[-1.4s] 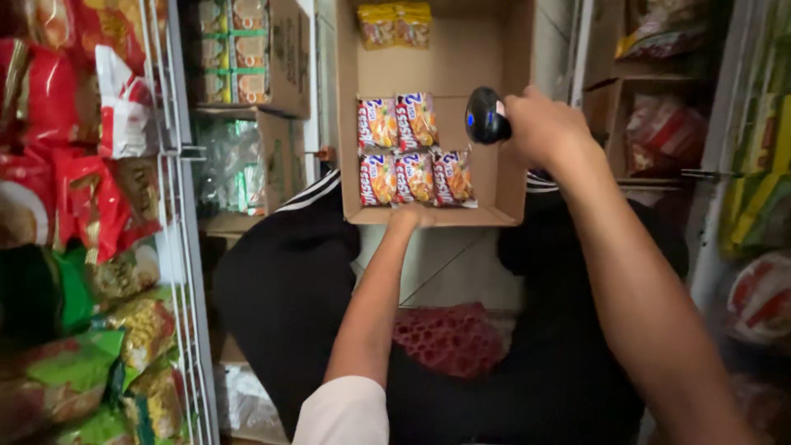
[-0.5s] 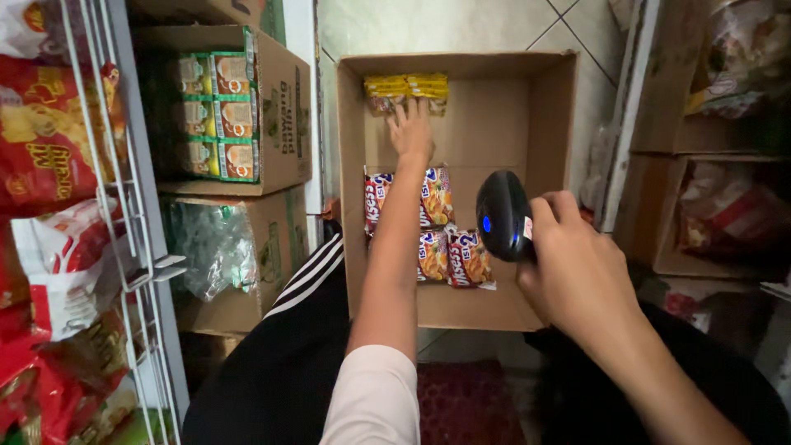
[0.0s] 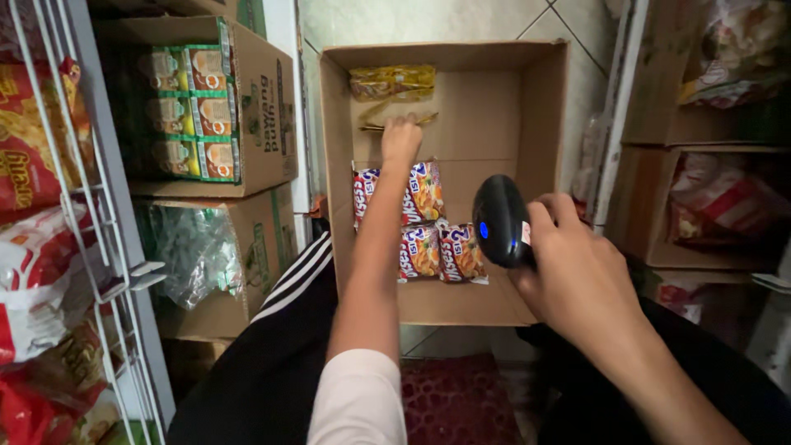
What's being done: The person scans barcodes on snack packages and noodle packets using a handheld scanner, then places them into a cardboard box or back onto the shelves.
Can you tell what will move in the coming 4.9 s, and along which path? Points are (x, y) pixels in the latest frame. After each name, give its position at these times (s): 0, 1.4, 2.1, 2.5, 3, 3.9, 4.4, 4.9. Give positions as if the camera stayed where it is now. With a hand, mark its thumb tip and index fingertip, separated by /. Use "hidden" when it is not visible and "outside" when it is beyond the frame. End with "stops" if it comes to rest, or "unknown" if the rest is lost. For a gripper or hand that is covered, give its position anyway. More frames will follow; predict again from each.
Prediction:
black handheld barcode scanner: (502, 222) (552, 257) (531, 273) (518, 302) (507, 322) (449, 403) (520, 303) (480, 302)
left hand: (414, 133)/(414, 134) (438, 372)/(429, 297) (347, 325)/(327, 313) (381, 373)/(396, 377) (377, 415)/(347, 290) (357, 315)/(337, 262) (426, 408)/(386, 285) (412, 380)/(404, 297)
right hand: (529, 267)/(534, 216) (497, 316)/(502, 278) (466, 311)/(488, 287) (459, 320)/(465, 299) (440, 385)/(460, 327) outside/(459, 386) (469, 325)/(479, 304) (438, 361)/(451, 328)

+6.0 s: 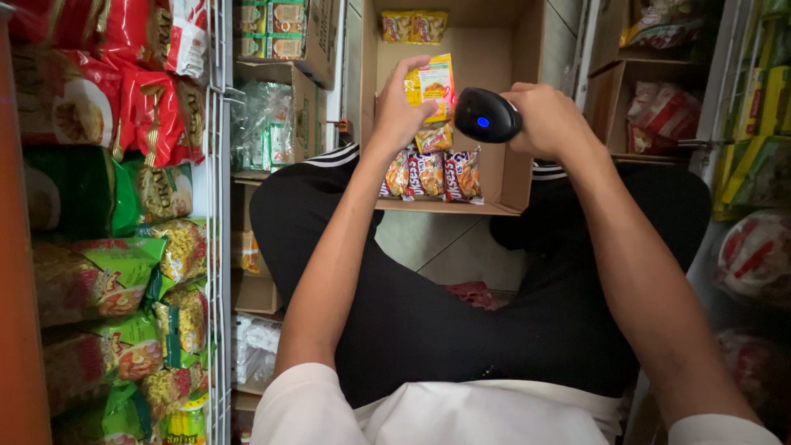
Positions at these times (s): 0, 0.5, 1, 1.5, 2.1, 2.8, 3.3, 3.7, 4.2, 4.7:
black handheld barcode scanner: (487, 116) (484, 117) (515, 68) (479, 89) (480, 119) (483, 123) (531, 66) (495, 94) (491, 128) (515, 77)
strip of yellow seasoning sachets: (431, 94) (430, 95) (458, 130) (436, 109) (429, 100) (430, 100) (473, 140) (448, 126) (435, 101) (456, 142)
left hand: (432, 108)/(426, 62) (433, 107)/(424, 62) (460, 111)/(468, 91) (454, 115)/(449, 79) (433, 115)/(432, 70) (435, 118)/(434, 73) (487, 137)/(466, 69) (459, 121)/(437, 67) (441, 121)/(428, 59) (455, 110)/(447, 73)
right hand: (509, 136)/(493, 106) (510, 135)/(493, 107) (484, 93)/(492, 87) (470, 127)/(478, 107) (500, 138)/(489, 113) (500, 138)/(492, 116) (497, 101)/(509, 88) (488, 127)/(496, 109) (511, 144)/(499, 116) (487, 103)/(494, 99)

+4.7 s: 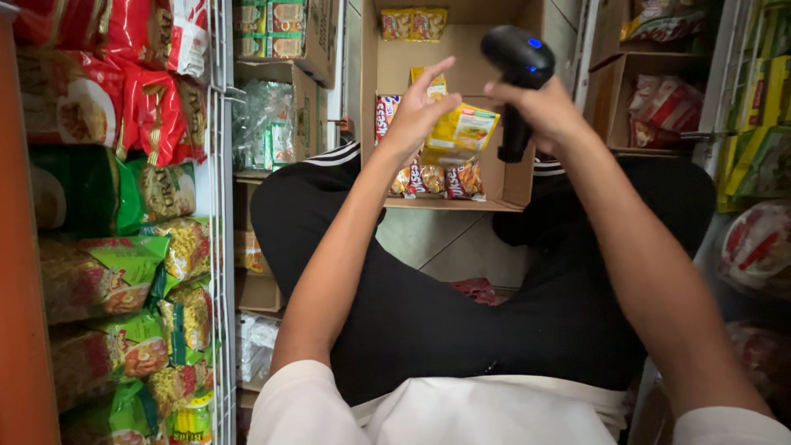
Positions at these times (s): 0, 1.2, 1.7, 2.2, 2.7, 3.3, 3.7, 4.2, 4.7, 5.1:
black handheld barcode scanner: (518, 63) (488, 110) (488, 110) (491, 107) (494, 109) (497, 107) (519, 54) (493, 65) (498, 99) (495, 103)
strip of yellow seasoning sachets: (459, 131) (433, 88) (433, 87) (434, 85) (436, 87) (439, 86) (458, 111) (452, 106) (440, 73) (438, 73)
left hand: (457, 98)/(449, 60) (432, 104)/(432, 59) (430, 104)/(431, 64) (430, 102)/(431, 62) (435, 100)/(432, 58) (434, 100)/(435, 57) (451, 82)/(443, 47) (454, 105)/(458, 73) (438, 93)/(433, 36) (436, 90)/(431, 35)
right hand: (489, 90)/(496, 86) (505, 127)/(496, 100) (503, 127)/(497, 102) (511, 125)/(503, 100) (517, 127)/(502, 100) (519, 121)/(506, 96) (491, 82)/(495, 78) (491, 103)/(497, 86) (518, 119)/(510, 88) (515, 122)/(507, 92)

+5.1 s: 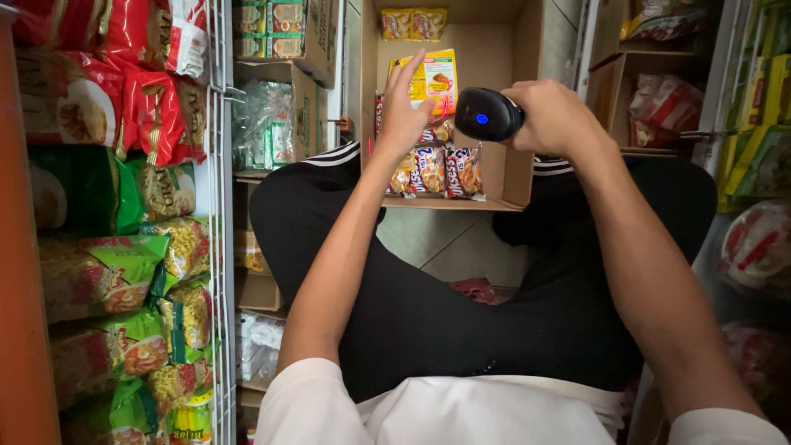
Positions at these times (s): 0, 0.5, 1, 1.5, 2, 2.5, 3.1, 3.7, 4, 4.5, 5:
black handheld barcode scanner: (488, 115) (495, 75) (495, 75) (477, 113) (483, 109) (485, 78) (481, 92) (480, 107) (485, 103) (481, 109) (487, 107)
strip of yellow seasoning sachets: (431, 87) (445, 120) (442, 128) (425, 91) (424, 87) (441, 125) (428, 99) (428, 91) stops
left hand: (430, 103)/(423, 50) (439, 95)/(423, 60) (443, 113)/(444, 85) (434, 105)/(417, 51) (427, 103)/(413, 49) (435, 98)/(430, 77) (432, 97)/(433, 63) (422, 99)/(419, 47) (420, 97)/(417, 44) (415, 93)/(414, 39) (412, 90)/(412, 35)
right hand: (509, 133)/(500, 104) (489, 107)/(497, 94) (490, 111)/(498, 98) (496, 133)/(487, 103) (505, 128)/(495, 98) (476, 113)/(486, 98) (485, 117)/(493, 93) (505, 128)/(496, 95) (509, 120)/(502, 94) (503, 126)/(493, 95) (506, 126)/(498, 97)

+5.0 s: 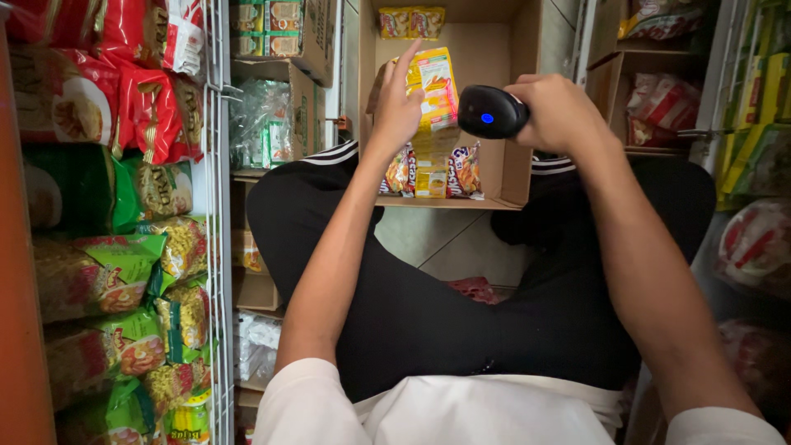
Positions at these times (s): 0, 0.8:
black handheld barcode scanner: (492, 111) (521, 138)
left hand: (418, 94)/(418, 40) (439, 134)/(419, 23)
right hand: (511, 129)/(503, 101) (543, 166)/(533, 125)

